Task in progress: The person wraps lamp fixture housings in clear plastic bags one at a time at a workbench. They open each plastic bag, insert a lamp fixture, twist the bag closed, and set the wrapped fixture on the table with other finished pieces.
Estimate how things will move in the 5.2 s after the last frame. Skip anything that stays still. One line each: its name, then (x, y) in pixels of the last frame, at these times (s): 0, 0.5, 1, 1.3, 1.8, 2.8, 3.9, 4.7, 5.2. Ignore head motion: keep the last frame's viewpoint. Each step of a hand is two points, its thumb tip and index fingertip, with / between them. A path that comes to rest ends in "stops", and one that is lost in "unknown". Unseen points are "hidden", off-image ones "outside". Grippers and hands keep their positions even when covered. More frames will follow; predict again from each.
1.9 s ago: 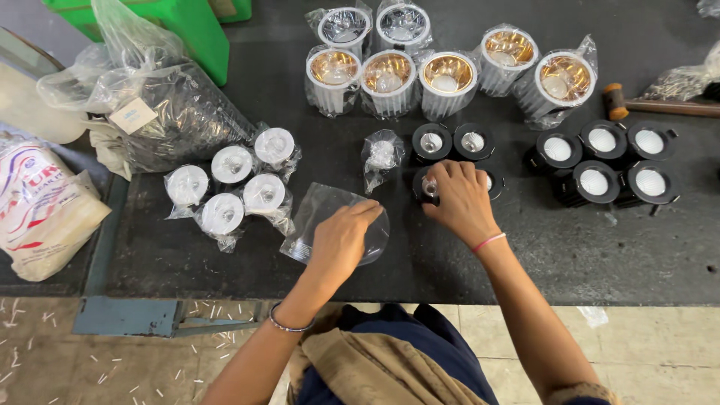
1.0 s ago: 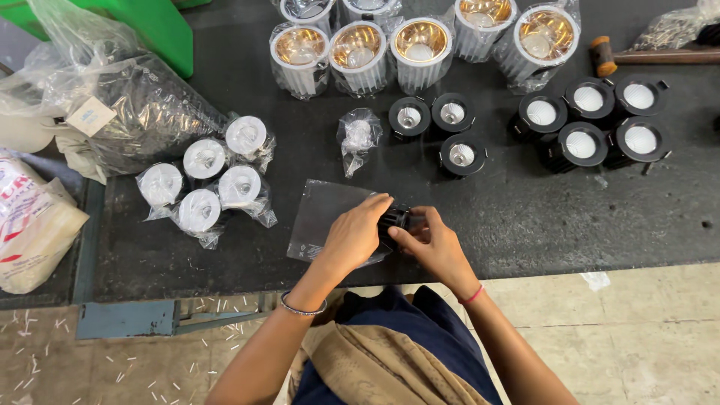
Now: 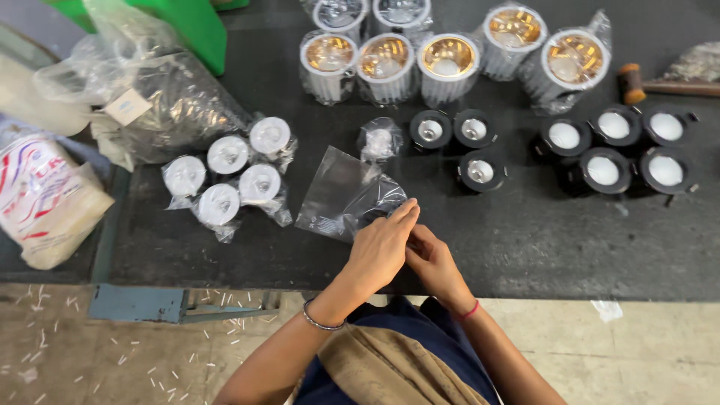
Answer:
small black lamp fixture: (386, 207) (353, 199) (340, 197) (340, 187) (342, 208) (334, 199) (392, 207) (379, 192) (379, 192)
clear plastic bag: (349, 197) (345, 189) (350, 189) (350, 181) (354, 210) (363, 206) (395, 213) (381, 193) (379, 197)
left hand: (399, 238)/(412, 207) (394, 241)/(409, 214) (310, 191)/(301, 156) (313, 199)/(305, 163) (327, 225)/(312, 194) (352, 212)/(337, 175) (369, 193)/(394, 191) (387, 200)/(369, 171) (370, 180)/(368, 174)
right hand: (400, 249)/(396, 225) (359, 238)/(352, 201) (340, 226)/(362, 178) (329, 206)/(354, 169) (350, 232)/(362, 196) (346, 226)/(353, 184) (386, 176)/(379, 178) (386, 186)/(376, 177) (386, 196)/(380, 179)

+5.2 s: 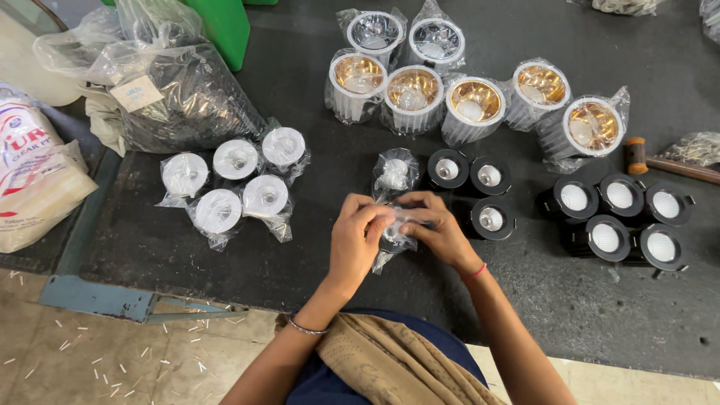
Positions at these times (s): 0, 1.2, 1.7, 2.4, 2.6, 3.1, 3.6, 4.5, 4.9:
left hand: (390, 217)/(389, 211) (384, 233)/(376, 225) (374, 274)/(375, 251) (367, 276)/(372, 263) (363, 280)/(369, 270) (358, 277)/(368, 267) (368, 253)/(376, 216) (381, 241)/(396, 215) (385, 244)/(403, 216)
right hand: (399, 232)/(395, 214) (396, 234)/(397, 226) (393, 258)/(395, 251) (389, 272)/(384, 261) (390, 277)/(379, 265) (400, 271)/(375, 256) (403, 262)/(376, 249) (413, 269)/(393, 252) (410, 266)/(406, 255)

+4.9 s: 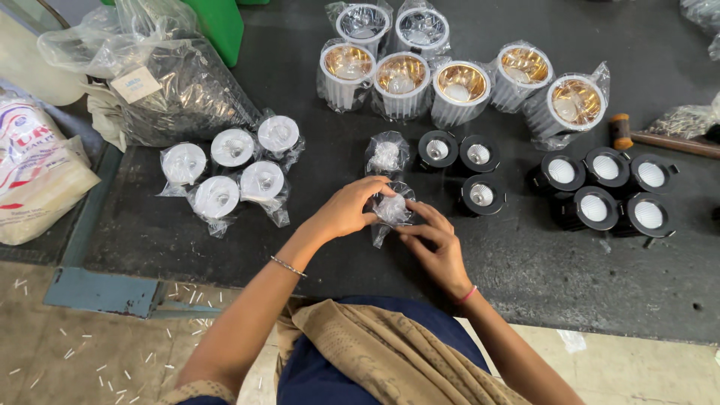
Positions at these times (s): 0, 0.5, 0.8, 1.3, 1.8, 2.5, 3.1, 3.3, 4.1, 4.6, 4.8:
small black lamp fixture: (391, 207) (383, 210) (345, 193) (334, 152) stops
clear plastic bag: (390, 209) (382, 214) (344, 196) (333, 156) stops
clear plastic bag: hidden hidden hidden hidden hidden hidden hidden outside outside outside (19, 170)
left hand: (379, 220)/(394, 191) (363, 221)/(376, 188) (297, 221)/(299, 192) (145, 214)/(140, 191) outside outside outside outside (17, 204)/outside (46, 180)/(17, 168) (49, 188)/(28, 174)
right hand: (404, 241)/(399, 229) (379, 232)/(390, 197) (349, 213)/(350, 186) (337, 173)/(332, 148) (90, 199)/(79, 188) outside outside outside outside (31, 165)/(28, 161) (54, 153)/(57, 155)

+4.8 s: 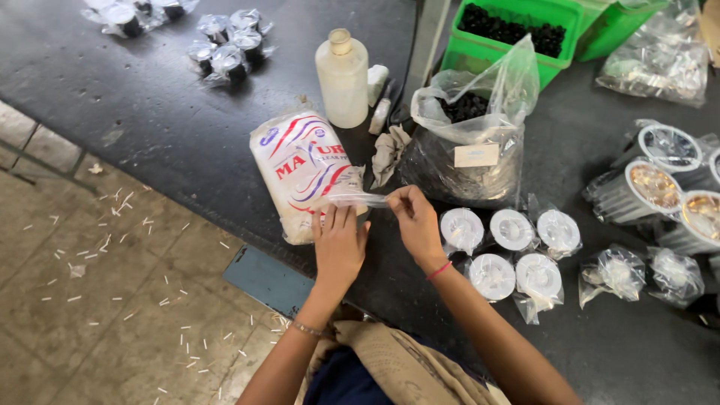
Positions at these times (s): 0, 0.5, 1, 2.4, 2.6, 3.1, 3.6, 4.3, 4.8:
small black lamp fixture: outside outside outside outside outside outside outside outside (719, 381)
clear plastic bag: (354, 199) (422, 204) (627, 270) outside outside outside outside outside outside
left hand: (369, 222)/(353, 202) (420, 250)/(390, 226) (589, 271)/(625, 277) (714, 391)/outside outside outside outside outside outside
right hand: (390, 195)/(390, 197) (476, 208)/(474, 210) (691, 311)/(699, 311) unknown

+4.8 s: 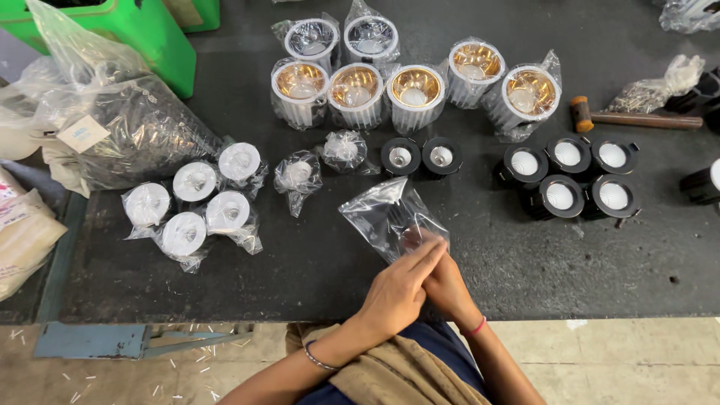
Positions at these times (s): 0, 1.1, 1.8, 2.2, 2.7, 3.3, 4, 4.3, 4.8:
small black lamp fixture: (405, 219) (387, 229) (384, 235) (385, 235) (394, 234) (370, 225) (360, 229) stops
clear plastic bag: (391, 218) (407, 231) (410, 230) (407, 230) (414, 227) (387, 223) (359, 227) (355, 233) (353, 239)
left hand: (418, 285)/(444, 240) (378, 205)/(379, 201) (384, 251)/(374, 202) (380, 246)/(364, 204) (388, 260)/(398, 203) (378, 252)/(366, 207) (369, 270)/(334, 199) (335, 227)/(338, 204) (353, 213)/(346, 206)
right hand: (410, 261)/(415, 229) (413, 234)/(407, 218) (397, 265)/(401, 211) (391, 261)/(404, 207) (396, 256)/(407, 201) (446, 218)/(440, 197) (379, 221)/(369, 204) (368, 223)/(360, 205) (354, 215)/(355, 204)

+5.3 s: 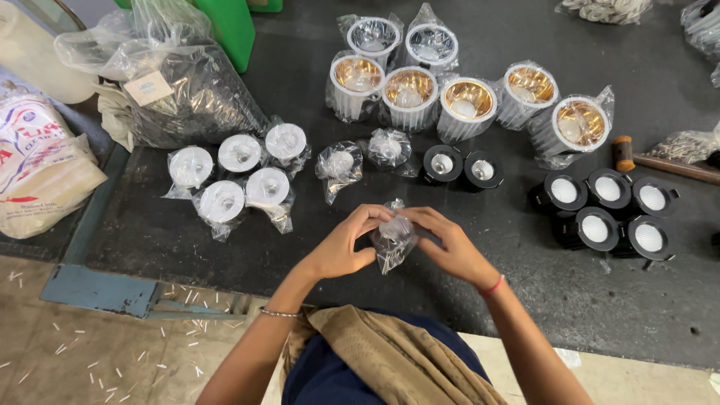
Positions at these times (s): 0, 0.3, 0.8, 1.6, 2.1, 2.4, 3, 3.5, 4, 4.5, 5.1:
small black lamp fixture: (394, 234) (394, 236) (386, 237) (389, 239) (388, 236) (386, 235) (387, 234) (391, 230) (390, 232) (380, 215) (367, 191)
clear plastic bag: (394, 237) (394, 238) (388, 237) (388, 236) (388, 238) (385, 238) (387, 236) (390, 231) (389, 233) (379, 215) (365, 195)
left hand: (377, 250)/(387, 220) (388, 251)/(391, 227) (385, 236)/(384, 232) (379, 264)/(376, 251) (375, 263)/(374, 252) (374, 269)/(373, 259) (367, 272)/(373, 264) (371, 267)/(371, 257) (377, 258)/(372, 251) (351, 242)/(345, 228) (118, 232)/(97, 220)
right hand: (417, 238)/(401, 212) (409, 240)/(399, 220) (400, 249)/(394, 227) (402, 255)/(394, 239) (399, 257)/(383, 247) (394, 268)/(381, 251) (409, 266)/(378, 253) (407, 267)/(380, 253) (405, 266)/(394, 248) (378, 236)/(376, 211) (324, 203)/(323, 185)

